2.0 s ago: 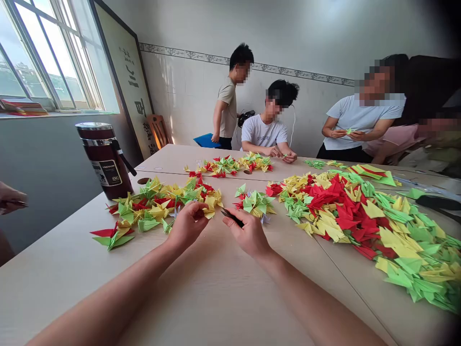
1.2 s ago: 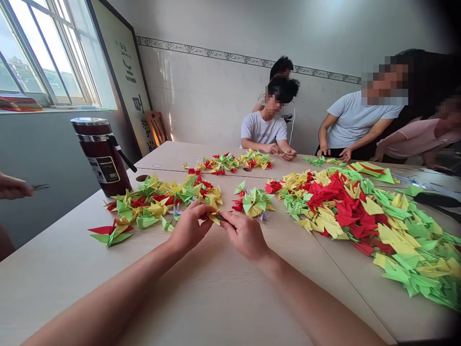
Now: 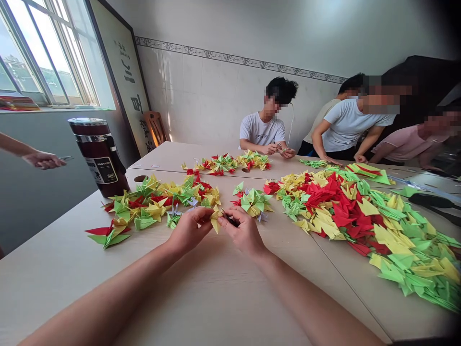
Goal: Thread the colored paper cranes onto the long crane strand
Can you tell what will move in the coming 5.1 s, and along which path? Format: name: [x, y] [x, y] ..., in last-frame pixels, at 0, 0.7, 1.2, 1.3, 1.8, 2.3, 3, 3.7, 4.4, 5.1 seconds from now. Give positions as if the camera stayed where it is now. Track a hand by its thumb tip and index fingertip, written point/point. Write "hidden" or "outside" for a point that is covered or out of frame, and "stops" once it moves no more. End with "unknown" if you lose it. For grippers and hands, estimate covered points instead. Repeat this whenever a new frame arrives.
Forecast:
black thread snips: [231, 219] [230, 221] [244, 210] [277, 193] [300, 193] [274, 201] [245, 210] [245, 210] [232, 217] [231, 219]
yellow paper crane: [215, 219] [216, 219] [210, 217] [208, 207] [202, 208] [222, 229] [230, 214] [227, 216] stops
small lavender paper crane: hidden hidden hidden hidden [192, 208] [192, 208] [199, 209] [197, 203] [211, 211] [213, 213]
left hand: [212, 222]/[216, 219] [218, 219]/[217, 221] [212, 216]/[210, 221] [209, 213]/[207, 215] [207, 213]/[208, 211] [221, 231]/[225, 227] [205, 212]/[208, 208] [196, 211]/[199, 212] [215, 213]/[213, 206] [218, 217]/[216, 210]
right hand: [219, 218]/[219, 218] [220, 220]/[218, 219] [237, 203]/[241, 187] [264, 189]/[275, 174] [285, 182]/[316, 165] unknown

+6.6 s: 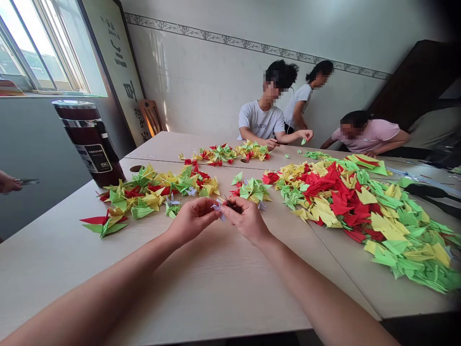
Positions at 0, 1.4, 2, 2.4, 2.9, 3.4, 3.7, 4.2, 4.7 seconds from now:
black thread snips: [233, 206] [228, 211] [231, 209] [249, 194] [234, 206] [231, 210] [234, 207] [232, 209] [229, 211]
small lavender paper crane: [218, 208] [215, 205] [218, 215] [242, 187] hidden hidden hidden hidden hidden
small green paper crane: [172, 209] [172, 209] [172, 209] [172, 209] [185, 206] [192, 195] [210, 205] stops
left hand: [224, 211]/[222, 208] [219, 208]/[217, 206] [220, 214]/[219, 209] [184, 204]/[185, 200] [187, 201]/[191, 199] [198, 193]/[196, 193] [215, 204]/[211, 199] [216, 205]/[215, 203] [215, 206]/[213, 202]
right hand: [221, 206]/[220, 208] [219, 212]/[215, 210] [222, 209]/[222, 207] [240, 191]/[240, 192] [226, 206]/[224, 204] [222, 211]/[219, 208] [221, 208]/[219, 206] [220, 211]/[220, 202] [220, 211]/[215, 203]

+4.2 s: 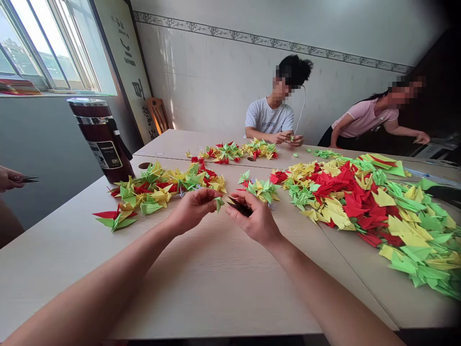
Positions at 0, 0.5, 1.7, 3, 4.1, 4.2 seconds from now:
small green paper crane: [219, 203] [220, 204] [221, 201] [225, 207] [230, 203] [230, 205]
left hand: [224, 203]/[223, 200] [223, 204]/[221, 200] [222, 204]/[219, 200] [228, 211]/[228, 209] [221, 200]/[218, 200] [222, 201]/[218, 203]
right hand: [228, 208]/[228, 199] [228, 208]/[223, 201] [230, 205]/[228, 197] [227, 211]/[225, 212] [230, 204]/[227, 195] [229, 206]/[224, 197]

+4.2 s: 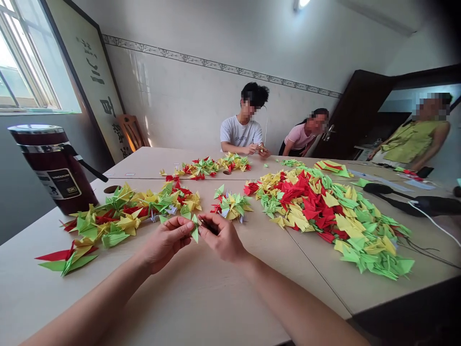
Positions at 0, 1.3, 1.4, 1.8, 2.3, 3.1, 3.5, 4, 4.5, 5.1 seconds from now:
black thread snips: [209, 226] [203, 228] [205, 229] [209, 230] [206, 231] [226, 212] [219, 216] [209, 225] [207, 227] [209, 230]
small green paper crane: [195, 229] [191, 224] [188, 221] [192, 229] [195, 234] [221, 206] hidden hidden hidden hidden
small green paper crane: hidden hidden hidden [163, 219] [163, 219] [170, 224] [172, 218] [187, 223] [189, 225] [195, 232]
left hand: [192, 224]/[189, 226] [188, 222]/[189, 213] [186, 221]/[187, 211] [198, 229]/[199, 220] [201, 231]/[201, 224] [175, 221]/[178, 214] [174, 219]/[178, 215] [191, 221]/[189, 217] [191, 223]/[190, 219] [193, 231]/[198, 219]
right hand: [199, 228]/[195, 219] [196, 231]/[188, 224] [197, 231]/[192, 220] [197, 231]/[195, 218] [196, 232]/[191, 229] [217, 211]/[214, 208] [209, 218]/[209, 208] [202, 227]/[195, 217] [201, 228]/[194, 220] [200, 231]/[195, 230]

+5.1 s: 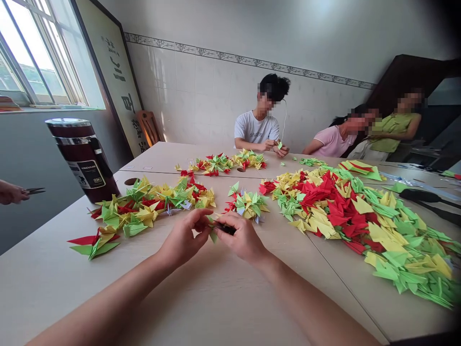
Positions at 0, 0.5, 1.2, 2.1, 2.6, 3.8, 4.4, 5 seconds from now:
black thread snips: [225, 228] [228, 224] [228, 223] [246, 208] [236, 215] [226, 222] stops
small green paper crane: [212, 229] [208, 217] [208, 219] [233, 213] hidden hidden hidden hidden
green paper crane: hidden hidden hidden hidden hidden [206, 212] [209, 216] [215, 226]
left hand: [209, 228]/[214, 215] [213, 221]/[210, 218] [212, 223]/[211, 220] [200, 217]/[201, 212] [200, 218]/[204, 209] [207, 214]/[201, 207] [210, 217]/[205, 213] [216, 223]/[213, 223]
right hand: [216, 228]/[211, 226] [216, 226]/[214, 219] [216, 225]/[213, 216] [237, 206]/[234, 205] [228, 213]/[226, 210] [218, 222]/[213, 212] [219, 222]/[212, 214] [218, 226]/[215, 219]

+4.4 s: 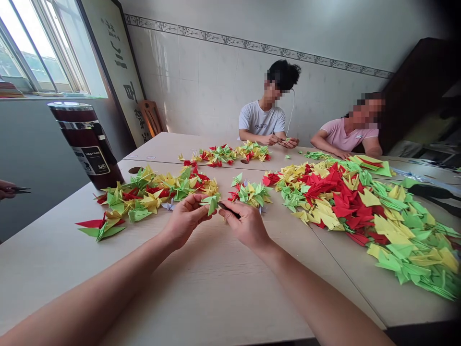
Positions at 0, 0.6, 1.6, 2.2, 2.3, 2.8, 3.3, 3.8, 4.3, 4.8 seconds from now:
black thread snips: [230, 210] [230, 212] [229, 213] [253, 194] [254, 192] [249, 195] [228, 212] [227, 214] [227, 214] [233, 209]
green paper crane: [212, 204] [218, 213] [216, 207] [239, 197] [241, 196] [238, 206] hidden hidden hidden hidden
left hand: [213, 204]/[207, 200] [219, 210]/[216, 211] [218, 212]/[216, 209] [211, 211]/[214, 206] [211, 214]/[217, 207] [212, 219]/[217, 215] [211, 204]/[206, 203] [215, 208]/[210, 206] stops
right hand: [221, 209]/[215, 202] [220, 213]/[218, 206] [221, 212]/[216, 207] [242, 193]/[243, 196] [246, 191]/[247, 193] [241, 194]/[241, 193] [219, 212]/[216, 204] [219, 215]/[215, 211] [218, 215]/[214, 214] [221, 209]/[221, 199]

